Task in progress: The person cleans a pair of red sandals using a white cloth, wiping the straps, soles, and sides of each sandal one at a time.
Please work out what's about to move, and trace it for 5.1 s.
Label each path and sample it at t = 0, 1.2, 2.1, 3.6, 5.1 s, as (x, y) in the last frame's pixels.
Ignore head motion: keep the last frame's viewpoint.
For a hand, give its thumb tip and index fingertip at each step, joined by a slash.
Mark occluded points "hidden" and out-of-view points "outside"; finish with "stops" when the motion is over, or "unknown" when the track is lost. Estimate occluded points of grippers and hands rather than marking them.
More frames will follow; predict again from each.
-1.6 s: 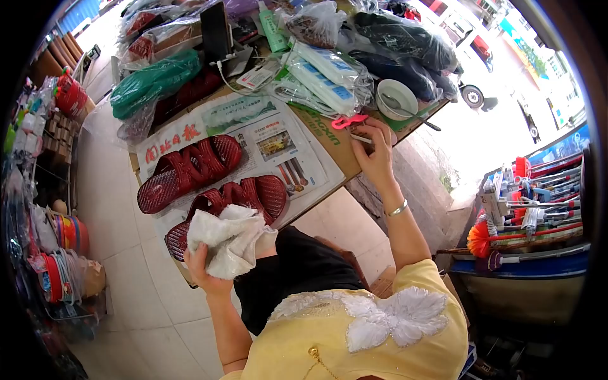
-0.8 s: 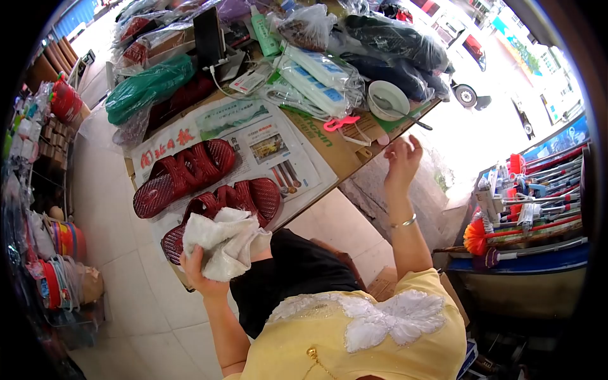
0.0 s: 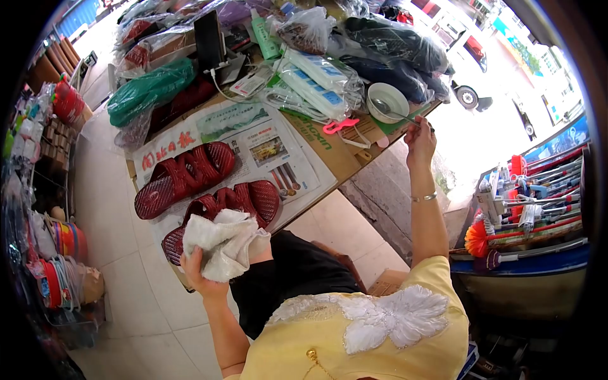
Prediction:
metal spoon: (400, 115) (402, 106) (404, 109) (421, 100) (419, 103)
right hand: (425, 118)/(415, 118) (408, 108)/(404, 105) (412, 111)/(409, 108) (445, 116)/(438, 111) (435, 116)/(430, 109)

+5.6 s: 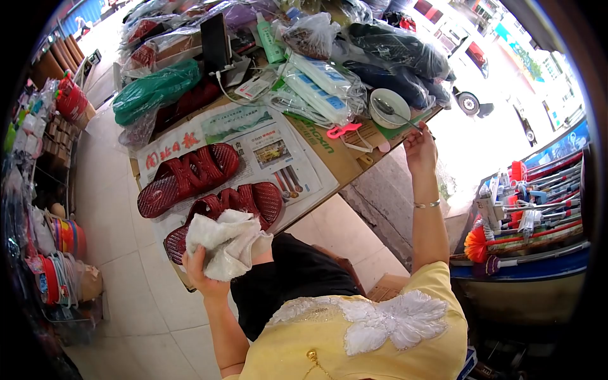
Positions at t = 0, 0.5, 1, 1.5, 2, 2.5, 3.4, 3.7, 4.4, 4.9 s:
metal spoon: (401, 117) (421, 105) (401, 120) (414, 111) (413, 118) (405, 114) (400, 119) (405, 112) (405, 120) (412, 111)
right hand: (425, 126)/(418, 122) (441, 122)/(436, 115) (422, 124)/(415, 121) (436, 125)/(430, 119) (426, 124)/(421, 117) (428, 126)/(421, 120) (424, 126)/(417, 120) (429, 126)/(422, 119) (422, 125)/(417, 118) (436, 126)/(429, 116)

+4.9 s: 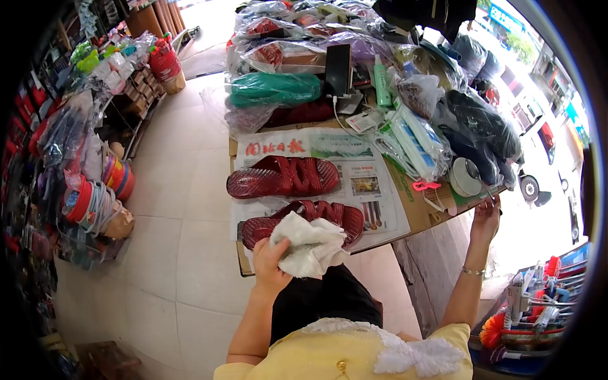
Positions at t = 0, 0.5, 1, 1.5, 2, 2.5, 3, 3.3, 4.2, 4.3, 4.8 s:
white cloth: (309, 245) (310, 243) (309, 244) (316, 244) (328, 241) (341, 240) (334, 242) (338, 245) (356, 257) (368, 247) (349, 226)
red sandal: (304, 214) (304, 214) (304, 214) (304, 214) (304, 214) (304, 214) (304, 214) (304, 214) (306, 227) (307, 228) hidden
metal spoon: (483, 184) (480, 193) (473, 195) stops
left hand: (300, 256)/(286, 240) (300, 257)/(288, 240) (301, 256)/(289, 239) (302, 255)/(284, 238) (264, 293)/(237, 282) outside (360, 370)/(379, 374) (401, 342)/(417, 339) (300, 256)/(303, 236) (296, 255)/(297, 233) unknown
right hand: (498, 203)/(495, 193) (489, 201)/(489, 192) (381, 244)/(393, 221) (326, 258)/(319, 246) (343, 251)/(329, 241) (357, 253)/(348, 239) (340, 256)/(335, 243) (339, 252)/(335, 243) (363, 263)/(356, 253) (372, 256)/(368, 245) (364, 238)/(343, 227)

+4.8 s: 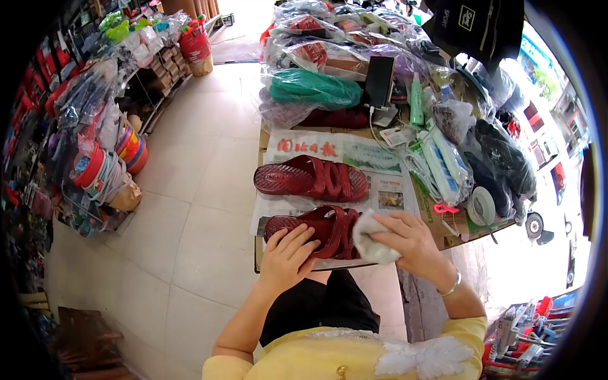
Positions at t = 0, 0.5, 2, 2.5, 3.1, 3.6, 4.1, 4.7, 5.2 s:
white cloth: (374, 237) (374, 235) (383, 232) (356, 234) (342, 262) (337, 267) (350, 237) (346, 240) (330, 238)
right hand: (386, 251)/(370, 238) (386, 251)/(373, 238) (387, 247)/(384, 234) (367, 248)/(362, 235) (351, 271)/(343, 258) (342, 269)/(340, 257) (351, 249)/(352, 238) (345, 253)/(347, 242) (338, 256)/(336, 242)

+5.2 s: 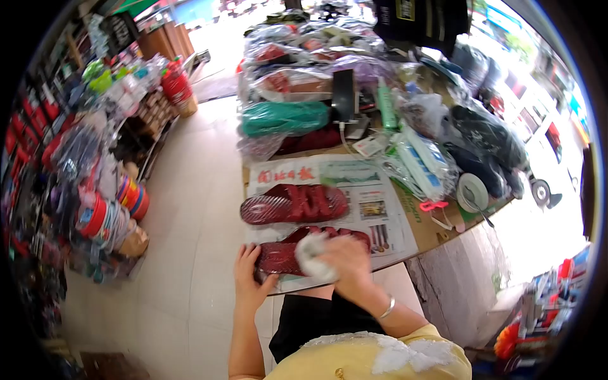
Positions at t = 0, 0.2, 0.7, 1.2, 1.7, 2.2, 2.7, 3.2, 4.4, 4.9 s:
white cloth: (314, 256) (319, 261) (326, 274) (305, 287) (282, 311) (272, 314) (290, 290) (273, 296) (298, 223) (291, 238)
red sandal: (306, 251) (306, 250) (311, 257) (305, 250) (298, 250) (301, 250) (290, 259) (279, 250) (276, 252) (261, 262)
left hand: (278, 277)/(261, 249) (276, 278)/(261, 245) (277, 287)/(255, 270) (268, 292)/(266, 282) (250, 294)/(271, 276) (265, 293)/(274, 277) (240, 298)/(268, 285) (233, 299)/(261, 282) (247, 299)/(254, 280) (228, 295)/(241, 281)
right hand: (325, 272)/(319, 260) (329, 272)/(326, 260) (333, 285)/(336, 271) (311, 293)/(313, 289) (294, 308)/(289, 306) (285, 312)/(276, 309) (292, 293)/(294, 292) (285, 296)/(278, 293) (313, 241)/(302, 234) (293, 266)/(284, 255)

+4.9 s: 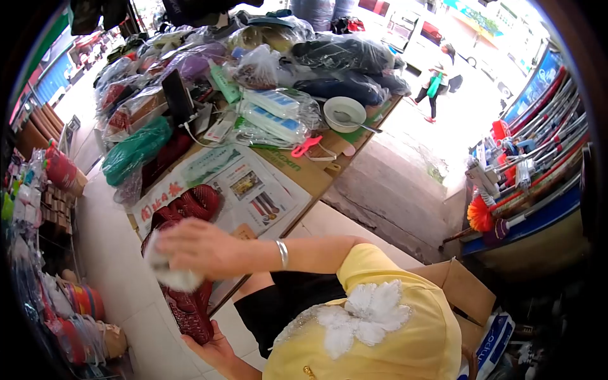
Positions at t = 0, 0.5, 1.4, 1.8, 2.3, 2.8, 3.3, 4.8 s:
white cloth: (172, 258) (174, 253) (194, 268) (176, 246) (174, 258) (176, 285) (194, 314) (181, 293)
red sandal: (185, 290) (188, 288) (207, 296) (201, 283) (208, 295) (215, 299) (193, 271) (194, 314)
left hand: (179, 335)/(183, 316) (188, 335)/(190, 315) (216, 317)/(228, 298) (214, 319)/(222, 301) (212, 322)/(219, 308) (214, 322)/(221, 314) (211, 334)/(207, 316) (190, 345)/(186, 335)
right hand: (193, 281)/(173, 277) (194, 268)/(184, 260) (209, 282)/(201, 272) (195, 268)/(185, 259) (195, 275)/(183, 268) (194, 294)/(182, 291) (211, 320)/(199, 320) (196, 291)/(183, 290)

